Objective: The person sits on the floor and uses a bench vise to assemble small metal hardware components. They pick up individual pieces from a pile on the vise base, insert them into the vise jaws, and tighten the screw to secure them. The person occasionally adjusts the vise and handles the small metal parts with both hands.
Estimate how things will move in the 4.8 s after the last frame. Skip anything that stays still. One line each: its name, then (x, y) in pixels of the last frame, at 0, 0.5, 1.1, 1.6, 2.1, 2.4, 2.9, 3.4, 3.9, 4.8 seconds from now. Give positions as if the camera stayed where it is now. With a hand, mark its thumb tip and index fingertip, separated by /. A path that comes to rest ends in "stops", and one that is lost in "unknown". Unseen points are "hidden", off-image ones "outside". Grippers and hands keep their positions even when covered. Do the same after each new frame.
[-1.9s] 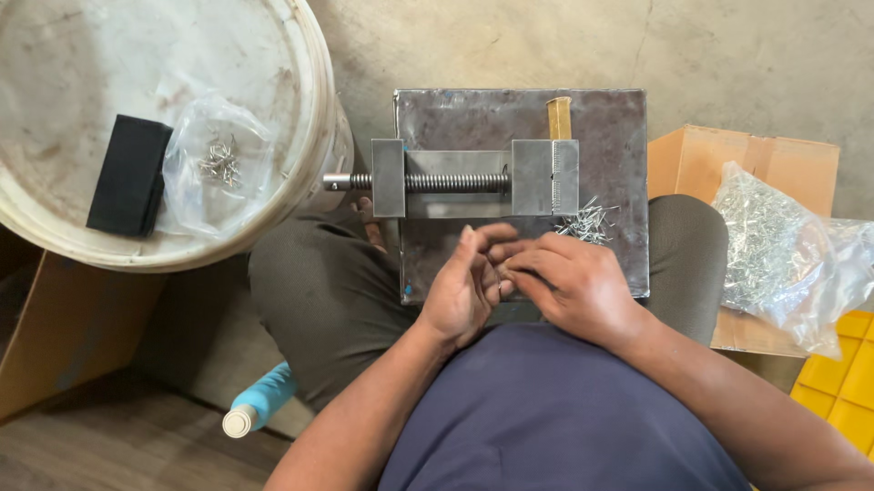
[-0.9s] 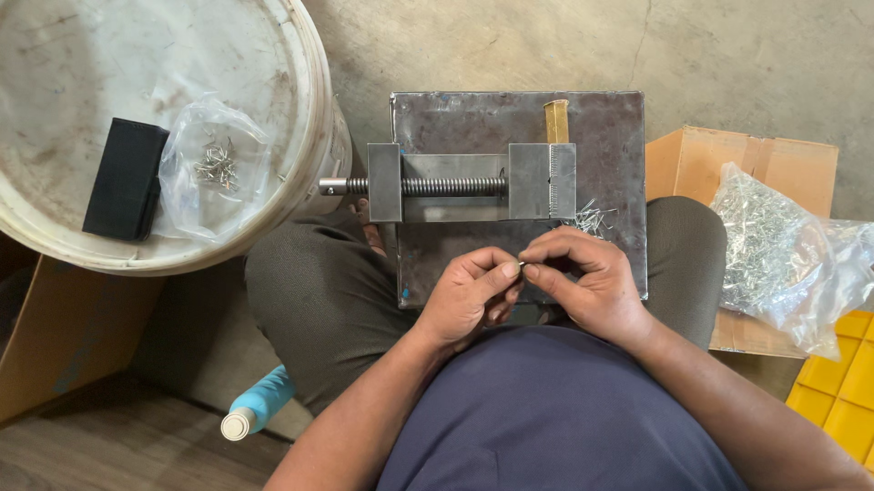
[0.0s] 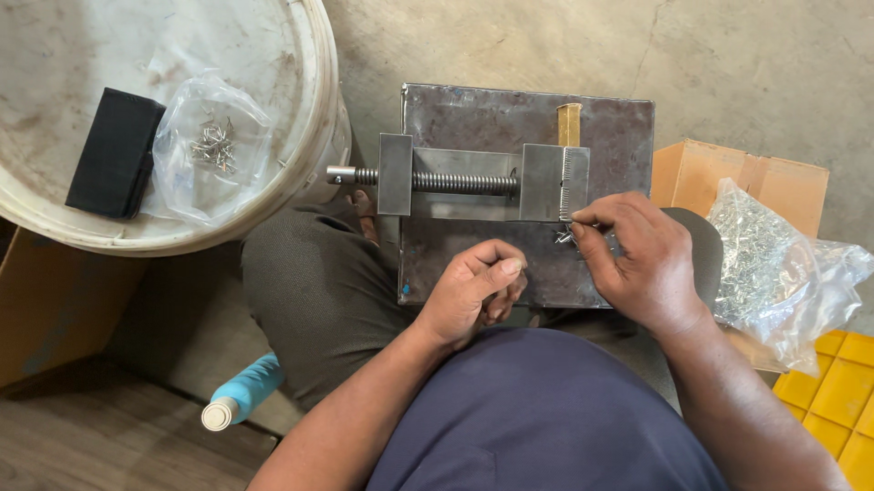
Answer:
small metal pin: hidden hidden hidden hidden hidden hidden (528, 280) (529, 289) (535, 282) (581, 228)
left hand: (512, 263)/(521, 267) (514, 264)/(523, 270) (503, 252)/(521, 268) (445, 227)/(506, 239) (444, 235)/(513, 232) (459, 237)/(521, 235) (524, 263)/(556, 284) (524, 273)/(527, 296) (523, 266)/(525, 284) (575, 267)/(539, 235)
right hand: (578, 225)/(583, 218) (573, 223)/(578, 216) (574, 225)/(572, 213) (525, 283)/(522, 269) (509, 306)/(508, 290) (522, 305)/(523, 292) (537, 286)/(546, 275) (534, 295)/(548, 283) (545, 294)/(541, 283) (593, 230)/(602, 226)

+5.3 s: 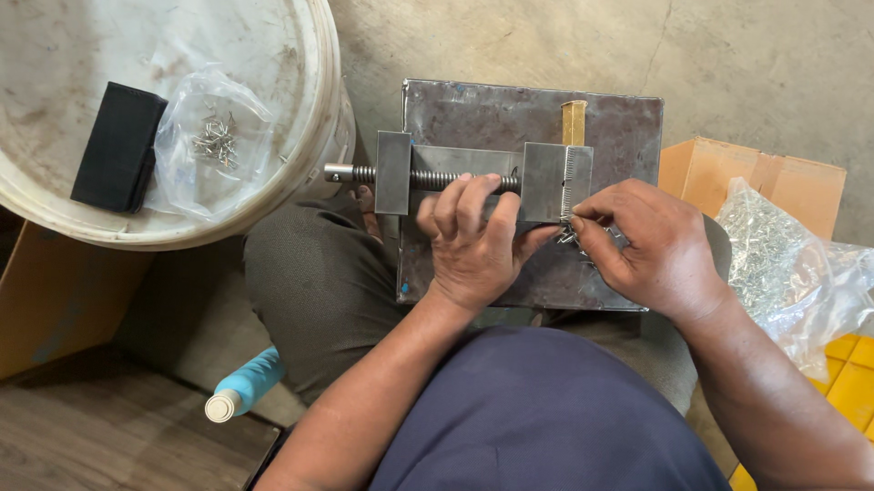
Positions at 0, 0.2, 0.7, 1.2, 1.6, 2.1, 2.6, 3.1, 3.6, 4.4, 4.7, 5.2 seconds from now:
small metal pin: (568, 218) (569, 219) (564, 221) (617, 184) (607, 205) (621, 213) (614, 211) (621, 221) (589, 216) (556, 213) hidden hidden
left hand: (555, 232)/(512, 195) (553, 233)/(504, 188) (550, 234)/(501, 183) (549, 231)/(499, 184) (550, 228)/(498, 180) (550, 230)/(495, 179) (549, 230)/(497, 182) (547, 227)/(498, 179) stops
right hand: (576, 221)/(583, 215) (576, 222)/(585, 216) (570, 226)/(577, 216) (625, 191)/(628, 178) (624, 211)/(624, 200) (635, 222)/(639, 209) (625, 212)/(631, 202) (634, 218)/(641, 215) (599, 229)/(613, 213) (571, 222)/(568, 202) (571, 220)/(562, 196) (575, 220)/(558, 198)

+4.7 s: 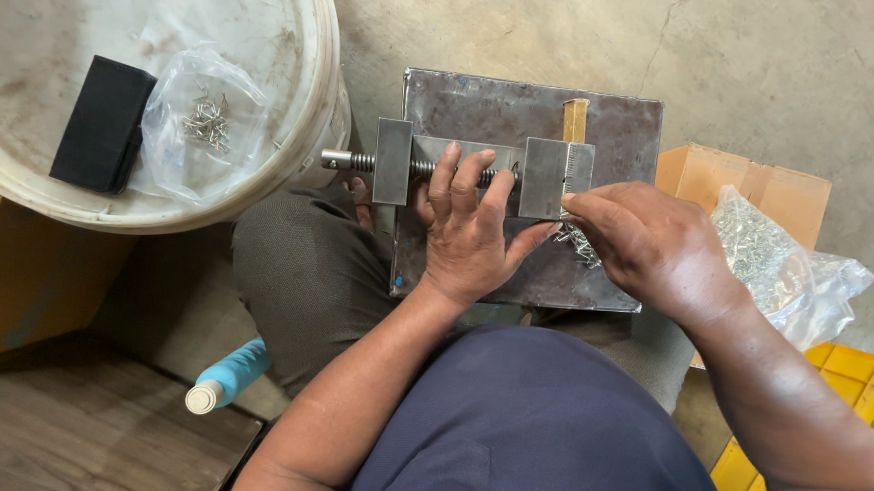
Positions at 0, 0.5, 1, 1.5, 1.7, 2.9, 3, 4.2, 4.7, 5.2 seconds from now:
steel vise with screw handle: (483, 172) (483, 172) (483, 172) (483, 172) (483, 172) (487, 194) (485, 192) (488, 204) (491, 202) (486, 214)
left hand: (550, 233)/(508, 174) (551, 231)/(510, 174) (554, 232)/(512, 175) (553, 263)/(506, 217) (418, 207)/(354, 178) (366, 134)/(376, 146) (369, 134)/(378, 154) (405, 127)/(381, 145) (410, 139)/(386, 143) (392, 144)/(380, 162)
right hand: (580, 222)/(573, 198) (584, 223)/(571, 199) (590, 227)/(603, 205) (604, 230)/(639, 182) (575, 264)/(639, 177) (563, 253)/(598, 161) (560, 252)/(597, 159) (500, 184)/(528, 112) (483, 204)/(522, 184) (481, 212)/(516, 194)

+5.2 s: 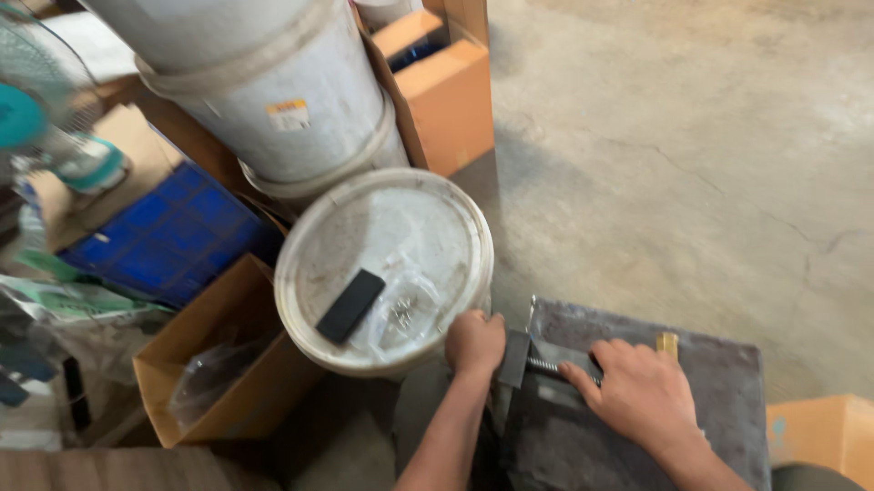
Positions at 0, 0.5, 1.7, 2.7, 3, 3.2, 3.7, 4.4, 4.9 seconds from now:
brass hexagonal bar: (666, 346) (666, 346) (711, 326) (699, 341) (682, 342) (656, 354) (667, 344) (651, 312) (647, 303)
steel vise with screw handle: (571, 372) (568, 359) (569, 335) stops
left hand: (498, 315)/(489, 327) (487, 306)/(480, 316) (667, 379)/(616, 314) (654, 368)/(613, 313) (656, 366)/(620, 317) (653, 368)/(623, 321) (649, 370)/(624, 337) (672, 375)/(603, 307) (674, 378)/(603, 307)
right hand: (564, 368)/(596, 357) (561, 353)/(589, 335) (730, 293)/(705, 309) (673, 347)/(685, 302) (669, 352)/(659, 308) (672, 365)/(637, 317) (669, 356)/(674, 316) (724, 274)/(701, 315) (708, 261)/(695, 307)

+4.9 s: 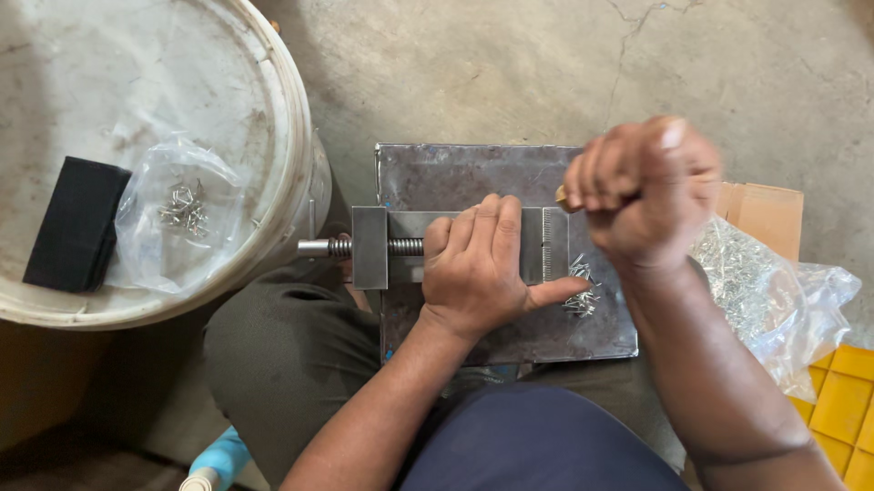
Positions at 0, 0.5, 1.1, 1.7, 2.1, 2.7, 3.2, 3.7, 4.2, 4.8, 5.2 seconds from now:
brass hexagonal bar: (567, 196) hidden hidden hidden hidden hidden hidden hidden (533, 178) (504, 192) (481, 203)
left hand: (588, 289)/(504, 201) (587, 282)/(505, 198) (579, 287)/(501, 198) (580, 282)/(509, 193) (571, 277)/(514, 191) (574, 282)/(509, 199) (566, 283)/(503, 207) (557, 289)/(499, 208) (550, 283)/(499, 206) (505, 252)/(497, 215) (568, 281)/(545, 209)
right hand: (674, 136)/(630, 200) (664, 187)/(624, 223) (646, 218)/(617, 255) (643, 261)/(619, 293) (627, 269)/(600, 298) (616, 224)/(590, 261) (588, 205)/(571, 248) (585, 180)/(557, 221) (569, 171)/(586, 143) (530, 210)/(529, 199) (525, 203)/(530, 197)

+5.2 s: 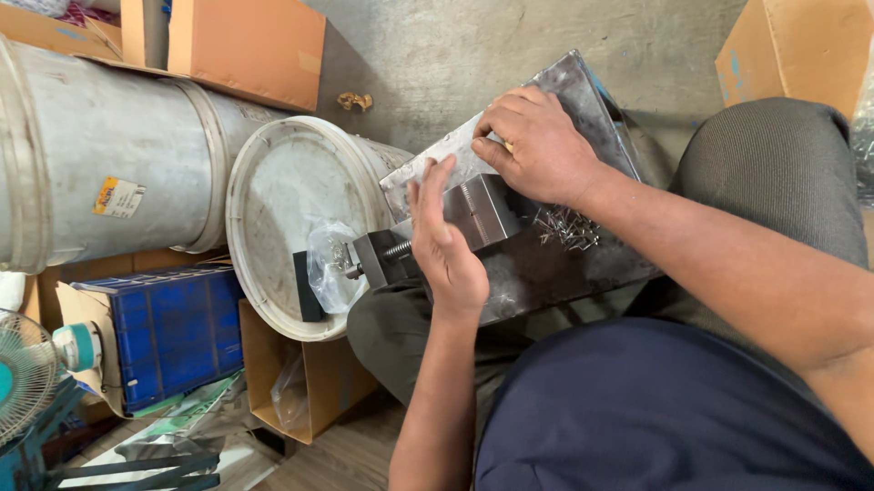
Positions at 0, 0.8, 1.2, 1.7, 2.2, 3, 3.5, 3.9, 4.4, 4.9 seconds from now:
brass hexagonal bar: (507, 146) (514, 140) (524, 131) (535, 80) stops
steel vise with screw handle: (437, 237) (437, 237) (437, 237) (448, 199) (475, 183) (471, 181) (471, 180) (473, 165) stops
bunch of small metal pins: hidden hidden hidden hidden hidden hidden hidden hidden (462, 190) (477, 233)
left hand: (445, 229)/(447, 163) (447, 250)/(452, 147) (359, 268)/(327, 253) (341, 198)/(353, 195) (361, 193)/(377, 217) (356, 251)/(364, 246) (354, 218)/(352, 212) (390, 277)/(404, 269) (486, 215)/(530, 199) (472, 210)/(508, 192)
right hand: (479, 148)/(486, 138) (480, 146)/(482, 132) (471, 117)/(469, 108) (460, 158)/(456, 153) (488, 145)/(498, 143) (485, 148)/(502, 144) (479, 148)/(493, 137) (474, 118)/(476, 124) (474, 172)/(447, 156) (489, 199)/(463, 191)

